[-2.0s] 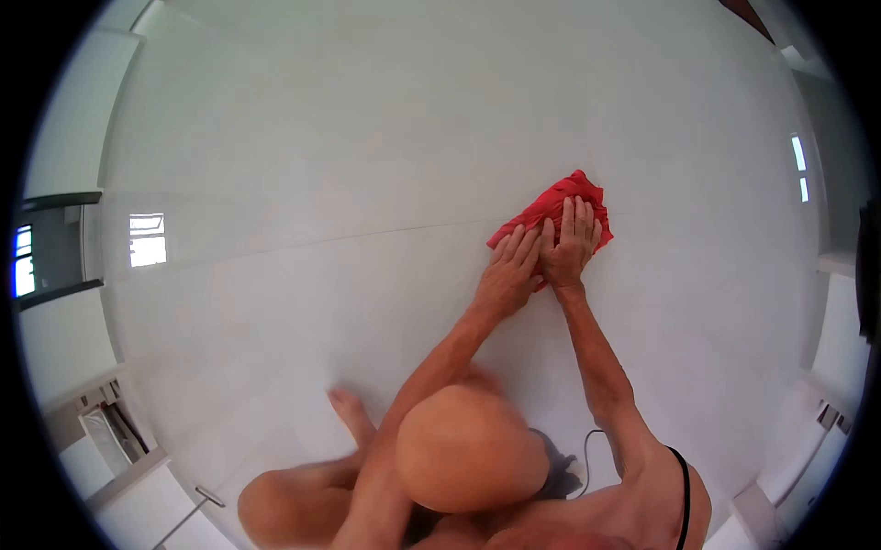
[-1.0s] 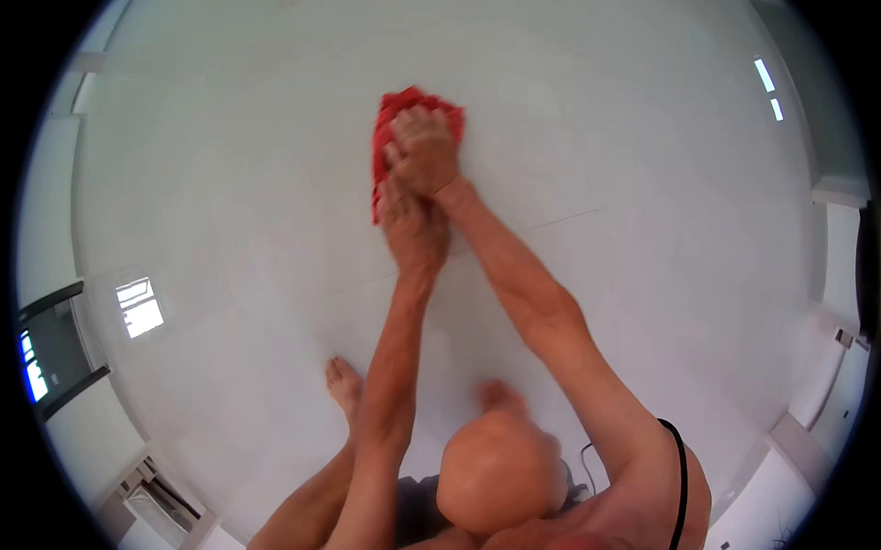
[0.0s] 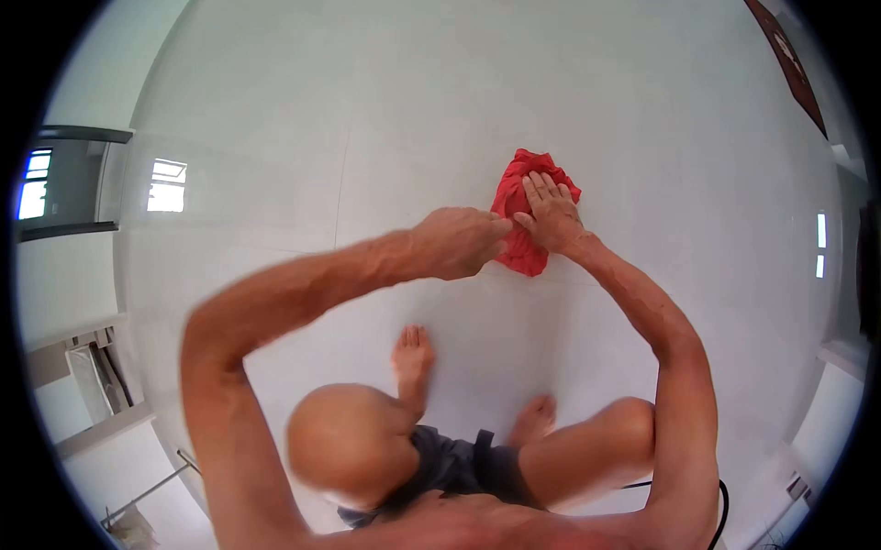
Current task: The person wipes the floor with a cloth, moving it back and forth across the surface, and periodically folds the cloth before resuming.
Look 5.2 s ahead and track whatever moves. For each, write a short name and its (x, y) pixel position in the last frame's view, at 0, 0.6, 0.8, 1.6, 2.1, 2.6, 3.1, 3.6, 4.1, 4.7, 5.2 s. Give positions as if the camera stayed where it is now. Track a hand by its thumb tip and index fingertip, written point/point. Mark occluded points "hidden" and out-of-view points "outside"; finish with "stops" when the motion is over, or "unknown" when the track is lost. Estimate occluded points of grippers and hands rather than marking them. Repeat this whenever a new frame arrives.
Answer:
red cloth: (531, 206) (547, 201) (501, 183) (456, 211) (399, 200) (400, 234) (382, 230) (364, 265) (389, 188) (365, 259) (408, 180)
left hand: (495, 250)/(489, 241) (539, 257)/(534, 212) (504, 242)/(487, 200) (466, 266)/(450, 232) (421, 257)/(389, 232) (423, 283)/(397, 261) (413, 280)/(381, 259) (397, 304)/(365, 290) (417, 233)/(386, 209) (396, 299)/(366, 283) (427, 224)/(401, 199)
right hand: (519, 210)/(529, 181) (552, 197)/(564, 182) (502, 182)/(511, 163) (459, 213)/(465, 192) (394, 206)/(398, 185) (403, 241)/(400, 219) (381, 243)/(380, 220) (365, 279)/(356, 255) (391, 194)/(391, 173) (366, 277)/(358, 252) (412, 183)/(414, 162)

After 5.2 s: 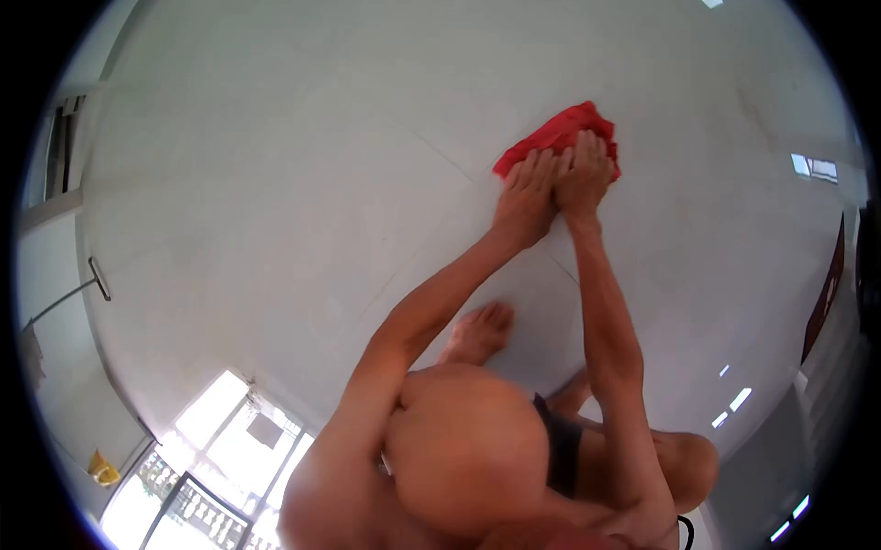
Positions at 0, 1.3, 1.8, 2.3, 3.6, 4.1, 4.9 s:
red cloth: (567, 144) (675, 276) (592, 87) (425, 236) (387, 286) (453, 233) (538, 203)
left hand: (553, 199)/(552, 158) (650, 288)/(670, 274) (577, 132)/(578, 92) (434, 288)/(412, 252) (400, 341)/(379, 318) (447, 285)/(441, 261) (516, 246)/(522, 212)
right hand: (567, 149)/(582, 131) (681, 281)/(687, 282) (587, 84)/(604, 74) (407, 258)/(417, 223) (372, 315)/(374, 282) (444, 260)/(454, 228) (528, 215)/(552, 190)

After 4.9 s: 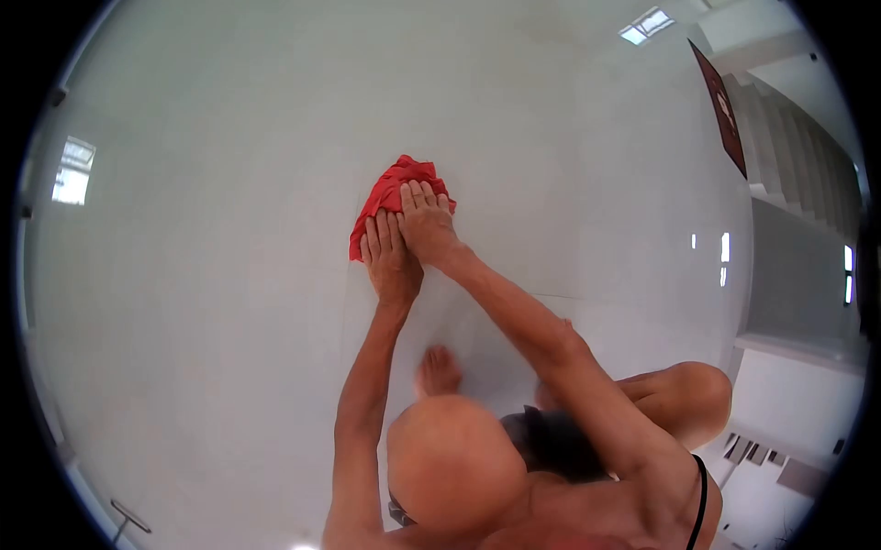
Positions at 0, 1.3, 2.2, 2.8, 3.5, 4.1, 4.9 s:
red cloth: (401, 201) (409, 192) (513, 190) (549, 181) (432, 153) (588, 235) (430, 112)
left hand: (405, 242)/(391, 213) (373, 237)/(388, 202) (490, 226)/(500, 195) (533, 205)/(543, 183) (439, 200)/(425, 169) (559, 248)/(581, 226) (425, 152)/(419, 120)
right hand: (400, 216)/(406, 186) (388, 228)/(390, 192) (505, 210)/(508, 189) (546, 184)/(555, 178) (426, 169)/(430, 163) (584, 233)/(599, 237) (416, 118)/(427, 102)

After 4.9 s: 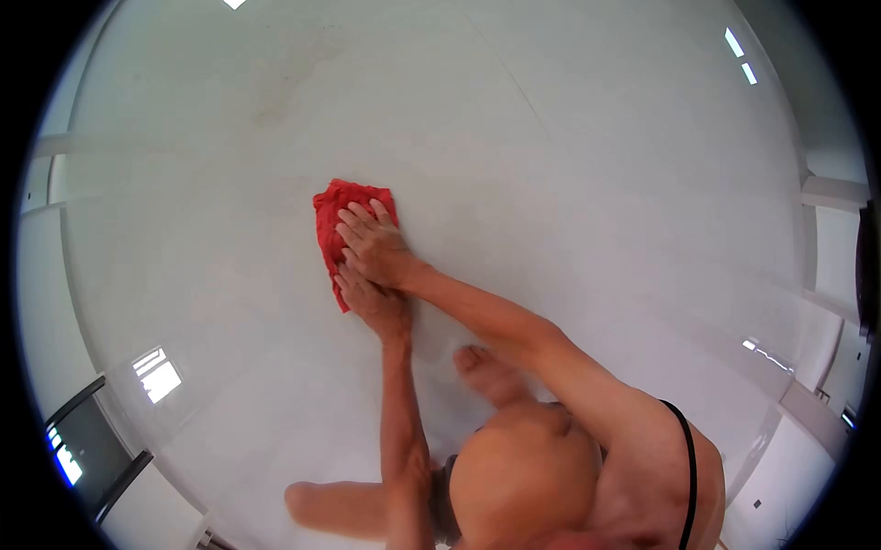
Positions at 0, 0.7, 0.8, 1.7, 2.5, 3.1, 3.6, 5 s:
red cloth: (352, 231) (588, 191) (584, 195) (388, 190) (464, 188) (358, 245) (353, 238) (344, 238)
left hand: (382, 273)/(349, 254) (561, 251)/(569, 219) (549, 259)/(562, 235) (447, 304)/(450, 286) (505, 331)/(508, 310) (248, 420)/(240, 396) (372, 332)/(365, 306) (388, 268)/(353, 244)
right hand: (345, 252)/(341, 224) (573, 193)/(604, 183) (572, 190)/(604, 177) (367, 205)/(374, 165) (450, 180)/(462, 152) (344, 246)/(343, 212) (341, 251)/(339, 212) (351, 237)/(354, 216)

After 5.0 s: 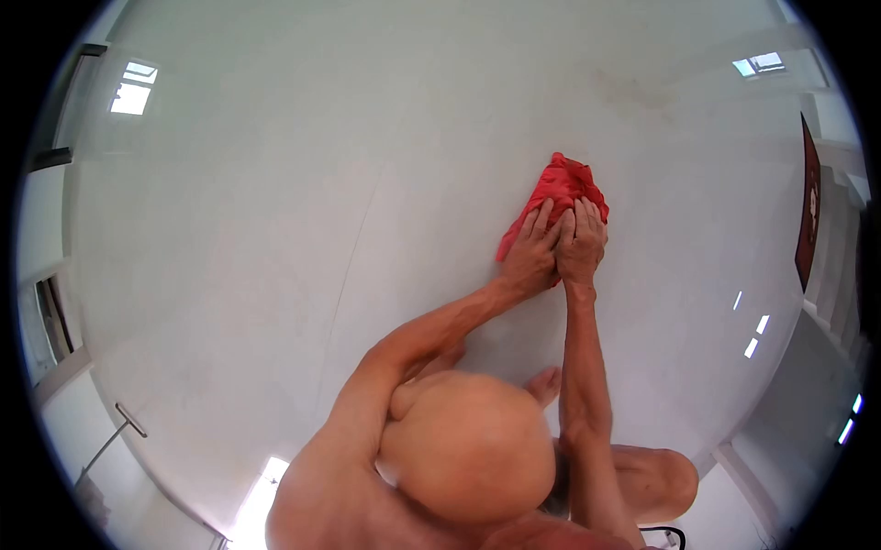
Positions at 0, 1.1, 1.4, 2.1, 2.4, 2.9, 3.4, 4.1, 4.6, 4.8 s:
red cloth: (559, 206) (363, 213) (479, 192) (345, 241) (330, 260) (589, 219) (501, 126) (412, 146) (406, 151) (334, 217)
left hand: (564, 261)/(572, 224) (414, 246)/(378, 213) (498, 249)/(482, 209) (389, 279)/(359, 249) (380, 295)/(347, 265) (570, 264)/(591, 243) (518, 175)/(505, 135) (441, 181)/(432, 156) (450, 202)/(424, 163) (386, 256)/(350, 226)
right hand: (568, 214)/(577, 201) (352, 226)/(361, 193) (478, 207)/(492, 184) (330, 260)/(337, 229) (325, 275)/(329, 244) (598, 226)/(604, 222) (495, 130)/(508, 116) (411, 164)/(421, 141) (409, 161)/(415, 134) (331, 236)/(329, 204)

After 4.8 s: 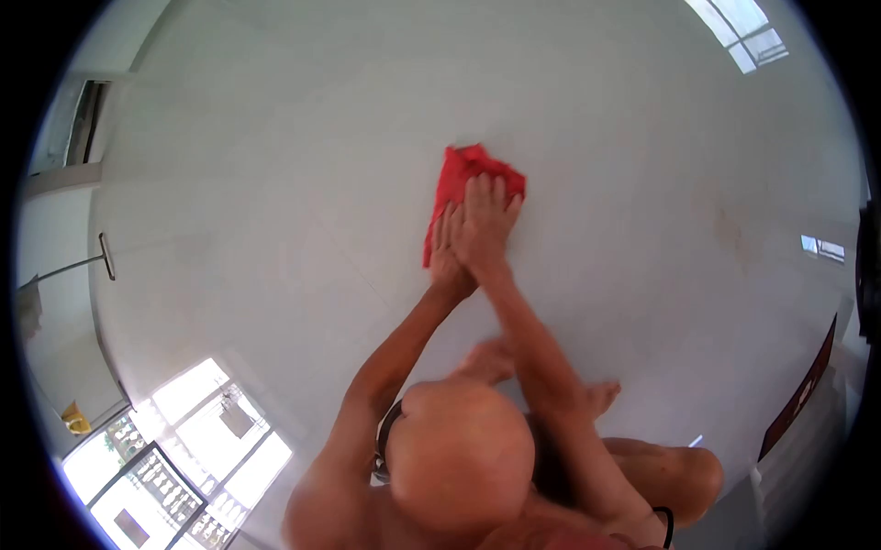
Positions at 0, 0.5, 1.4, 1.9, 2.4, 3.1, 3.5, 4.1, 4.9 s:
red cloth: (471, 192) (519, 199) (514, 207) (502, 217) (555, 266) (585, 324) (604, 297) (476, 157) (581, 246)
left hand: (495, 253)/(482, 210) (530, 262)/(533, 220) (518, 252)/(529, 219) (512, 270)/(530, 236) (529, 301)/(560, 279) (550, 354)/(586, 348) unknown
right hand: (460, 207)/(474, 179) (515, 211)/(533, 190) (492, 207)/(518, 189) (478, 213)/(505, 196) (552, 261)/(570, 267) (592, 339)/(594, 343) (609, 302)/(614, 308) (460, 157)/(488, 146) (577, 253)/(596, 254)

